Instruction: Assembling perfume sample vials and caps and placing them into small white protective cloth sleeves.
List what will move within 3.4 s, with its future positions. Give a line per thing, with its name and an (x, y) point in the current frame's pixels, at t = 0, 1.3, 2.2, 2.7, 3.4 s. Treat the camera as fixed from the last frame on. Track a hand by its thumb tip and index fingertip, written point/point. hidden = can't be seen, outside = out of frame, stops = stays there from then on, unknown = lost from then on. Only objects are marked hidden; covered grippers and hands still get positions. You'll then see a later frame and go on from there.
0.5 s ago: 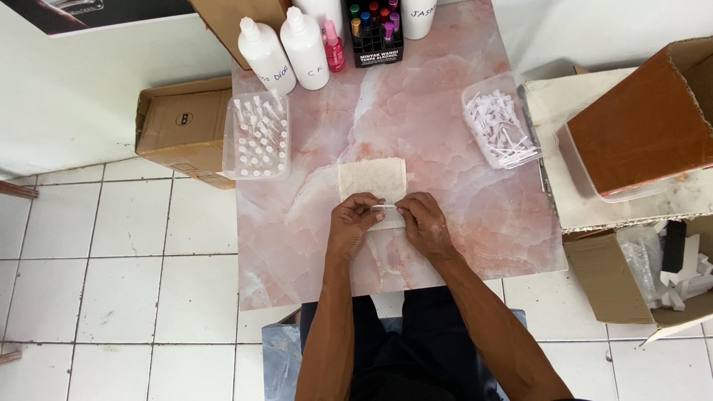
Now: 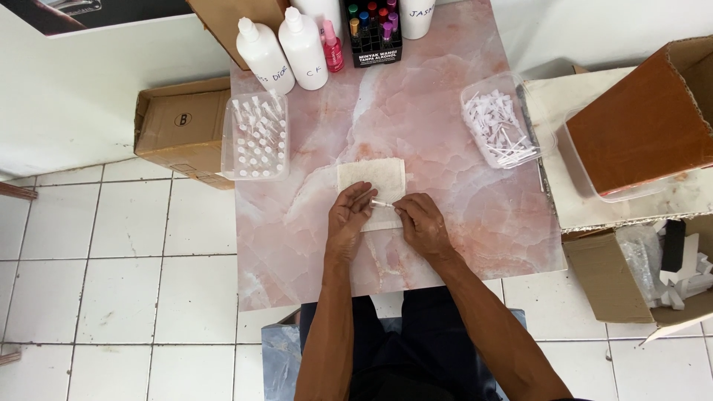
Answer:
left hand: (374, 207)/(365, 184) (385, 214)/(377, 196) (382, 210)/(374, 199) stops

